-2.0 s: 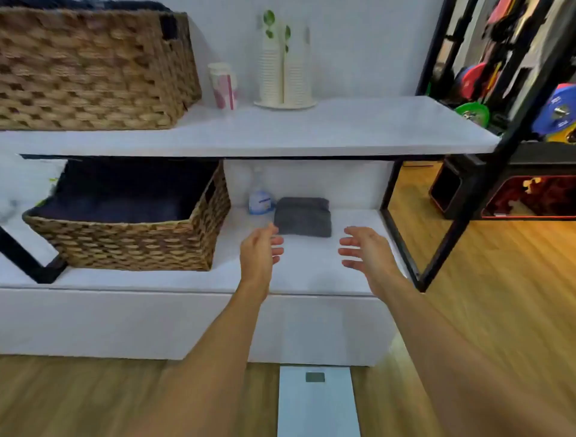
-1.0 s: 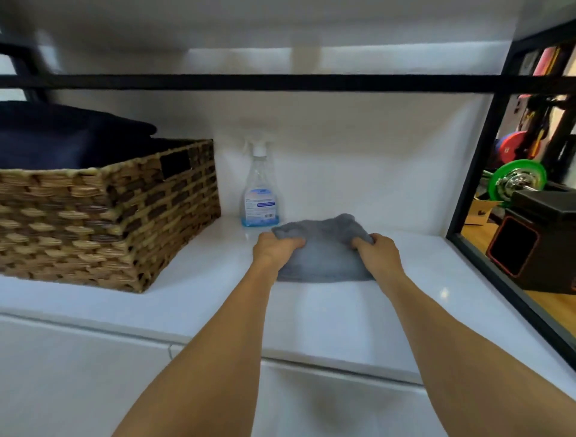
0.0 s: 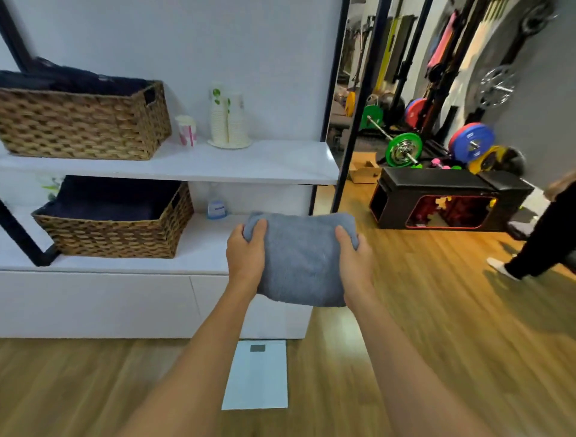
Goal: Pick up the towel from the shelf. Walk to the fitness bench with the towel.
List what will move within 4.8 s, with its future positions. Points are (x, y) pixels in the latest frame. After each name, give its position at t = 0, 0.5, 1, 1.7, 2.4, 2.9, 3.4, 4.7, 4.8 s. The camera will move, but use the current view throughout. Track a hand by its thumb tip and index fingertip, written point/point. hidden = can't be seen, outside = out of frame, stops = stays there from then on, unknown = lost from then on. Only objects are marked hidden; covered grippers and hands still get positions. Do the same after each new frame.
gray towel: (301, 259) (459, 207) (446, 138) (373, 90) (329, 71) (310, 63) (304, 59) (327, 79) (329, 82)
left hand: (260, 219)/(263, 231) (426, 171)/(422, 183) (424, 117)/(421, 128) (361, 78)/(360, 84) (320, 63)/(320, 66) (304, 56)/(303, 60) (298, 53)/(298, 57) (325, 80)/(325, 80) (326, 84)/(327, 84)
right hand: (340, 227)/(335, 234) (513, 178)/(494, 195) (473, 119)/(465, 130) (387, 79)/(384, 83) (336, 64)/(335, 67) (317, 58)/(316, 61) (310, 54)/(310, 56) (330, 77)/(332, 77) (331, 81)/(332, 79)

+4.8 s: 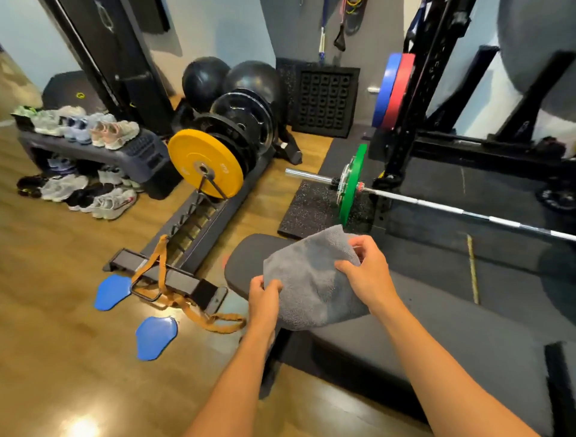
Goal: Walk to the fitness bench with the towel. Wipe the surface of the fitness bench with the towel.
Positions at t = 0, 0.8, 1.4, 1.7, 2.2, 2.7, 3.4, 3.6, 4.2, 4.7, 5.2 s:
gray towel: (312, 279) (265, 275) (267, 270) (268, 272) (259, 276) (269, 255) (287, 251) (281, 289) (303, 260) (316, 288) (323, 322)
left hand: (278, 285)/(275, 281) (247, 259)/(246, 258) (246, 242)/(244, 250) (247, 244)/(245, 250) (242, 224)/(250, 226) (247, 229)/(248, 220) (269, 224)/(272, 227) (270, 230)/(273, 237) (277, 235)/(274, 243) (307, 243)/(314, 243) (316, 250)/(322, 246)
right hand: (338, 265)/(343, 251) (253, 264)/(260, 256) (258, 251)/(264, 247) (251, 256)/(264, 247) (255, 249)/(261, 254) (257, 234)/(268, 233) (281, 227)/(289, 231) (277, 269)/(288, 268) (301, 238)/(307, 244) (323, 261)/(326, 269) (324, 296)/(329, 303)

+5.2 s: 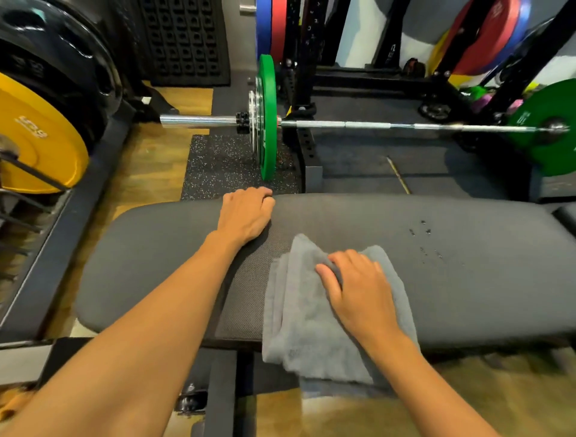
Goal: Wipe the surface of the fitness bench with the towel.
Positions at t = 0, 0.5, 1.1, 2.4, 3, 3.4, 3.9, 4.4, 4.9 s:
gray towel: (337, 314) (331, 209) (378, 287) (406, 225) (432, 228) (458, 257) (463, 233) (522, 291) (479, 218)
left hand: (267, 197)/(271, 191) (290, 182)/(289, 188) (313, 186)/(318, 195) (353, 177)/(355, 191) (394, 179)/(392, 185) (398, 178)/(383, 173) (432, 176)/(420, 174) (447, 188)/(427, 203) (438, 186)/(432, 201)
right hand: (322, 266)/(330, 274) (318, 170)/(327, 180) (369, 241)/(370, 248) (389, 188)/(391, 197) (413, 187)/(414, 196) (436, 219)/(438, 227) (442, 191)/(440, 201) (497, 256)/(496, 259) (463, 176)/(463, 186)

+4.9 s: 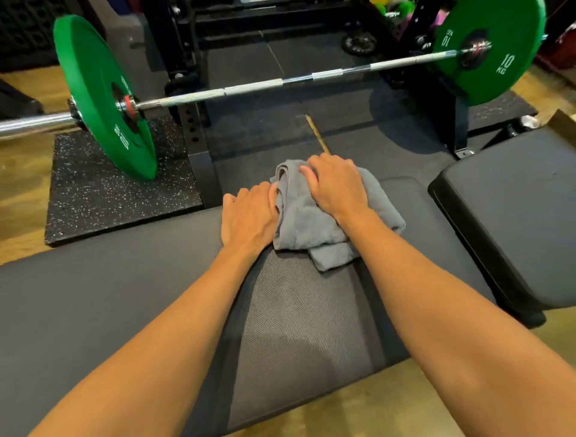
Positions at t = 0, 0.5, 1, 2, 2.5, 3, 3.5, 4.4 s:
gray towel: (333, 214) (405, 337) (376, 228) (414, 241) (460, 229) (522, 198) (494, 186) (479, 170)
left hand: (273, 187)/(270, 207) (324, 185)/(313, 198) (311, 185)/(305, 196) (322, 179)/(311, 200) (383, 188)/(386, 195) (481, 170)/(459, 167) (435, 165)/(425, 163) (430, 151)/(422, 165)
right hand: (305, 166)/(313, 176) (384, 291)/(388, 299) (356, 182)/(362, 194) (388, 207)/(396, 209) (434, 193)/(442, 191) (498, 194)/(495, 171) (464, 159)/(474, 164) (454, 142)/(456, 149)

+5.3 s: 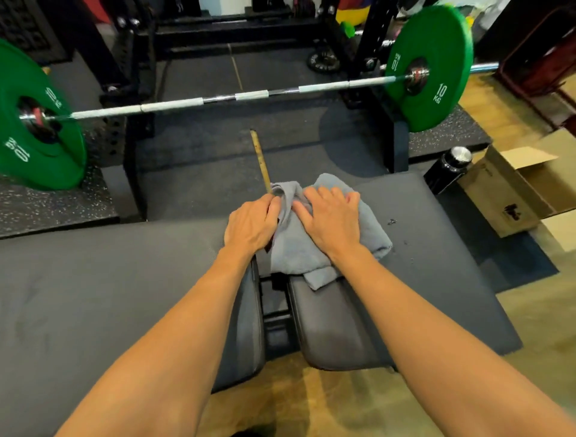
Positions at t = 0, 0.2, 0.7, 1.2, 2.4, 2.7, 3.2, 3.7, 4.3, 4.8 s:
gray towel: (326, 230) (363, 317) (367, 210) (418, 326) (397, 205) (432, 252) (416, 196) (466, 272) (398, 274) (394, 254)
left hand: (274, 199)/(272, 212) (293, 207)/(298, 201) (328, 184)/(320, 173) (347, 191)/(335, 196) (350, 187)/(345, 205) (350, 190)/(341, 191) (354, 193)/(338, 191) (353, 194)/(339, 190) (383, 217)/(360, 214) (382, 228)/(353, 224)
right hand: (298, 200)/(310, 207) (337, 282)/(352, 289) (341, 178)/(350, 188) (396, 289)/(406, 298) (375, 174)/(384, 188) (410, 219)/(423, 232) (398, 165)/(408, 179) (447, 239)/(456, 249) (401, 214)/(400, 208) (420, 191)/(419, 194)

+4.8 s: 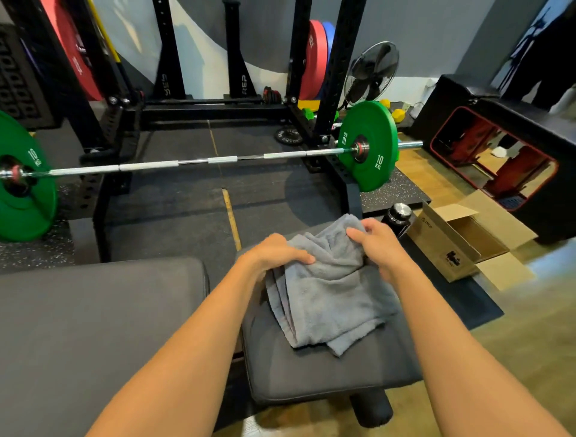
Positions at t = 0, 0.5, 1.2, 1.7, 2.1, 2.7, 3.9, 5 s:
gray towel: (330, 284) (329, 288) (334, 300) (324, 237) (392, 337) (358, 254) (320, 348) (139, 316)
left hand: (317, 260)/(297, 260) (320, 316)/(314, 307) (287, 223)/(290, 235) (276, 211)/(271, 207) (293, 224)/(285, 239) (289, 228)/(283, 237) (250, 236)/(266, 241) (124, 246)/(135, 234)
right hand: (348, 230)/(348, 233) (376, 243)/(360, 247) (314, 272)/(328, 259) (299, 212)/(307, 211) (367, 306)/(372, 300) (338, 228)/(343, 226) (289, 317)/(297, 312) (152, 254)/(158, 250)

